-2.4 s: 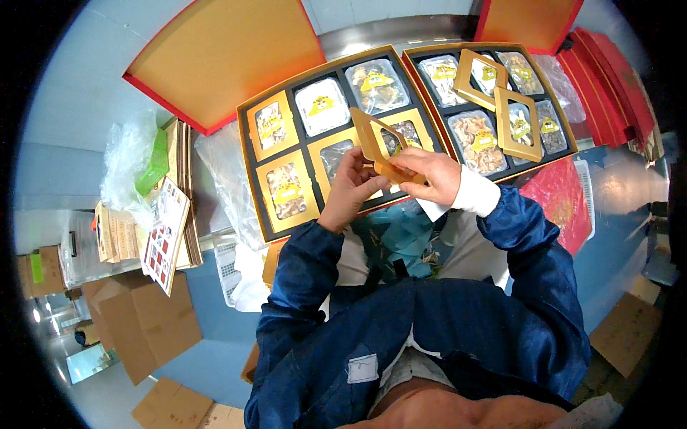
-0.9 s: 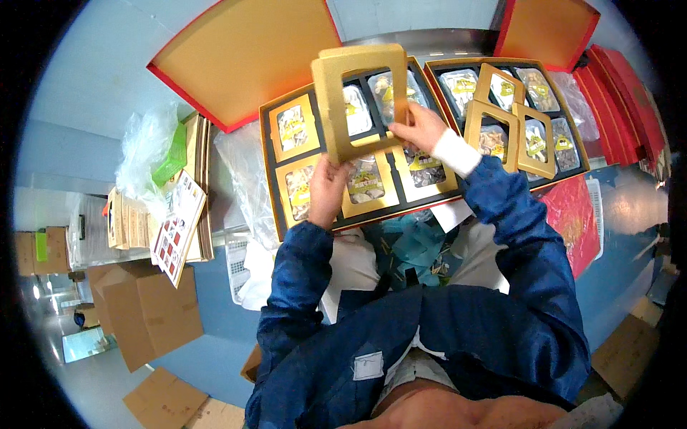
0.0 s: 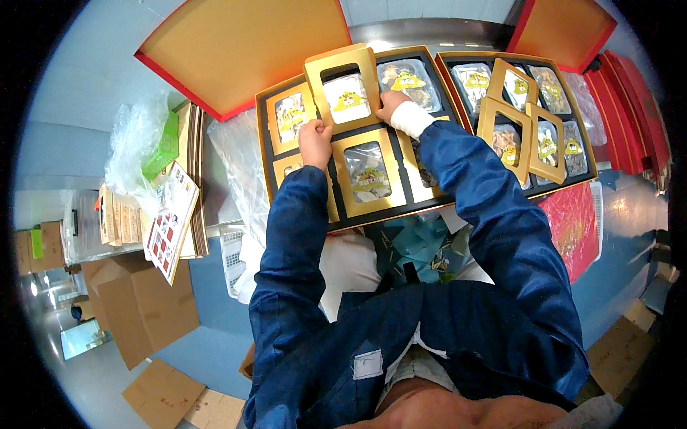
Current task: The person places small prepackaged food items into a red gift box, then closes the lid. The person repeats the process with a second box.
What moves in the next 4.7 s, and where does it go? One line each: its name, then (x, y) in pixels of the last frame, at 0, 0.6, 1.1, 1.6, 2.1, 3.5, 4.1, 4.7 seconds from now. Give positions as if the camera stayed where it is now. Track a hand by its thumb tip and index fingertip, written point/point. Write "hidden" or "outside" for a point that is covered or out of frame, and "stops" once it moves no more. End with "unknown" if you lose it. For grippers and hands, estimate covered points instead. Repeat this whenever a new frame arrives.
gold cardboard window frame: (345, 91) (348, 94) (345, 96) (348, 98) (346, 102) (346, 105) (349, 102) (353, 98)
left hand: (329, 128)/(324, 130) (324, 130)/(318, 132) (323, 112)/(317, 116) (325, 103)/(316, 92) (325, 89)/(313, 74) (314, 81)/(316, 78) (320, 105)/(314, 93) (349, 152)/(336, 132)
right hand: (380, 108)/(385, 108) (375, 111)/(379, 106) (377, 113)/(379, 104) (356, 80)/(354, 61) (354, 85)/(351, 64) (359, 66)/(360, 66) (367, 77)/(365, 72) (404, 131)/(399, 115)

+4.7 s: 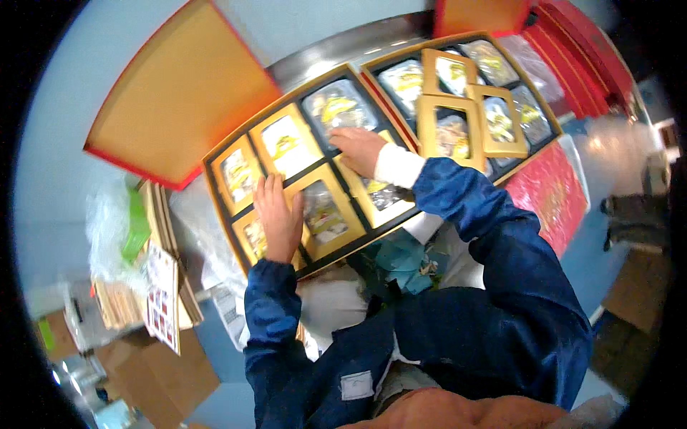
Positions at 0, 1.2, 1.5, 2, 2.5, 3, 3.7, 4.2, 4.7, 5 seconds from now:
gold cardboard window frame: (452, 134) (337, 95) (321, 62) (334, 102) (336, 103) (337, 101) (339, 103) (336, 109) stops
left hand: (300, 194)/(283, 177) (336, 132)/(320, 131) (327, 104)/(309, 104) (336, 134)/(319, 130) (336, 140)/(325, 139) (331, 140)/(322, 135) (329, 142)/(326, 143) (324, 136)/(314, 135) (321, 119)/(309, 118) (323, 120)/(304, 112)
right hand: (350, 157)/(341, 142) (403, 121)/(402, 88) (363, 82)/(372, 65) (369, 120)/(379, 111) (371, 120)/(379, 111) (370, 117)/(378, 108) (373, 111)/(374, 112) (371, 111)/(371, 111) (361, 101)/(366, 92) (349, 82)/(346, 70)

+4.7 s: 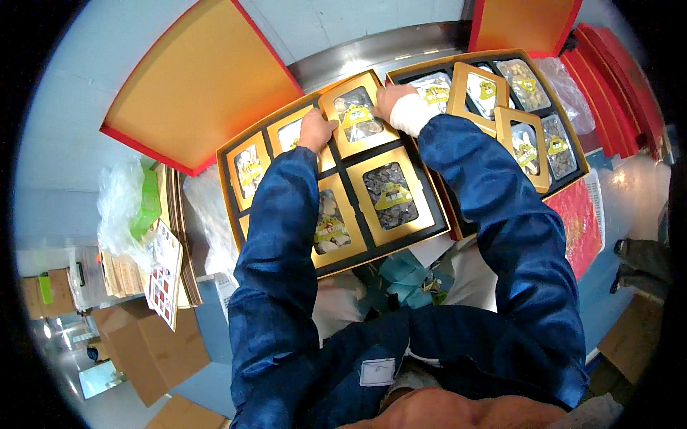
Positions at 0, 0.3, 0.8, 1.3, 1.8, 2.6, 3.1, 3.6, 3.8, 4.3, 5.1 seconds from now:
left hand: (337, 123)/(325, 121) (339, 124)/(321, 115) (343, 120)/(324, 99) (341, 118)/(324, 108) (341, 110)/(326, 100) (341, 108)/(328, 107) (337, 106)/(325, 102) (337, 107)/(325, 102) (336, 107)/(325, 102) (383, 145)/(356, 111) (382, 149)/(378, 136)
right hand: (379, 109)/(385, 100) (368, 88)/(367, 74) (368, 93)/(362, 78) (369, 92)/(369, 86) (369, 92)/(370, 85) (373, 94)/(371, 87) (369, 87)/(370, 83) (374, 90)/(375, 88) (371, 92)/(372, 89) (378, 93)/(378, 89) (382, 108)/(380, 98)

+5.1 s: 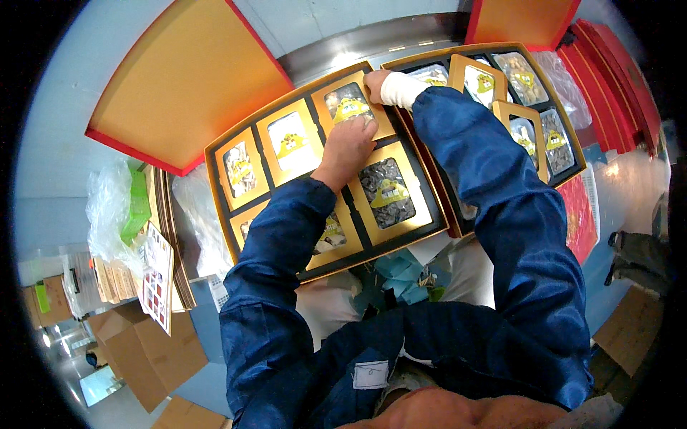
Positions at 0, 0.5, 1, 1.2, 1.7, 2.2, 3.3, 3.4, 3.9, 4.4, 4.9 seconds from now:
left hand: (376, 144)/(371, 131) (372, 140)/(366, 134) (371, 140)/(364, 130) (368, 140)/(358, 127) (334, 150)/(324, 134) (336, 154)/(329, 141) (329, 128)/(317, 128) (326, 110)/(313, 111) (321, 110)/(312, 101) (326, 108)/(317, 91) (317, 95)/(311, 92)
right hand: (374, 102)/(372, 91) (386, 123)/(374, 108) (388, 123)/(381, 111) (388, 126)/(382, 115) (384, 128)/(369, 110) (382, 122)/(378, 116) (378, 93)/(378, 85) (381, 95)/(379, 85) (379, 103)/(372, 77) (364, 96)/(365, 77) (362, 88)/(366, 86)

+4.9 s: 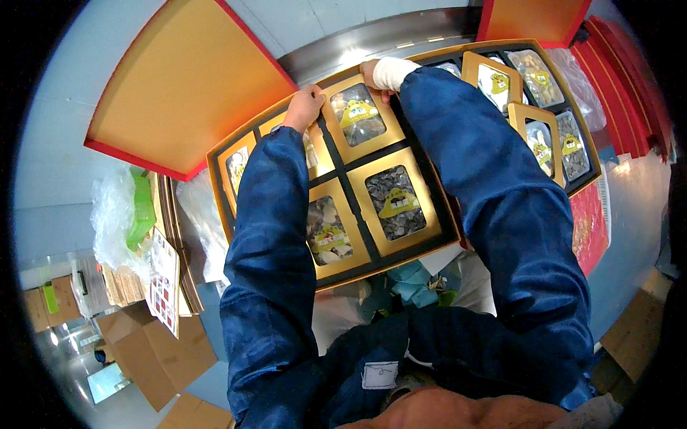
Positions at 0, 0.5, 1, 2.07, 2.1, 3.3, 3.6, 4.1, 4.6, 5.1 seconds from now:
left hand: (324, 94)/(318, 91) (322, 97)/(316, 95) (323, 94)/(317, 90) (322, 98)/(320, 89) (322, 98)/(320, 89) (324, 99)/(321, 90) (324, 99)/(322, 91) (323, 97)/(321, 91) (325, 94)/(321, 91) (333, 121)/(323, 100)
right hand: (372, 87)/(376, 85) (386, 92)/(387, 94) (399, 122)/(393, 106) (406, 140)/(404, 132) (406, 141)/(404, 133) (396, 100)/(396, 96) (395, 106)/(395, 102) (381, 88)/(368, 70) (372, 76)/(369, 67) (392, 130)/(381, 117)

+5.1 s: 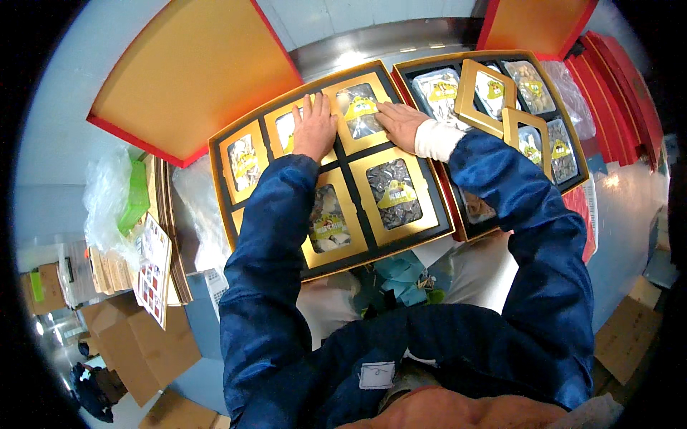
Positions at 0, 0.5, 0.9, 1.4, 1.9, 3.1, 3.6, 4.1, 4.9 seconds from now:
white leaflet with red picture squares: (153, 269) (153, 269) (153, 269) (153, 269) (153, 269) (153, 269) (156, 267) (160, 264) (262, 233)
left hand: (335, 116)/(326, 96) (362, 209)/(352, 184) (357, 278)/(348, 252) (328, 224)/(306, 203) (354, 194)/(338, 167) (239, 271)/(223, 262) (179, 264)/(171, 268) (173, 264)/(172, 263) (284, 260)/(287, 247)
right hand: (390, 128)/(380, 115) (401, 137)/(389, 125) (532, 202)/(535, 186) (506, 230)/(509, 213) (504, 233)/(506, 215) (507, 227)/(506, 212) (510, 221)/(509, 206) (510, 233)/(511, 218) (511, 232)/(509, 222)

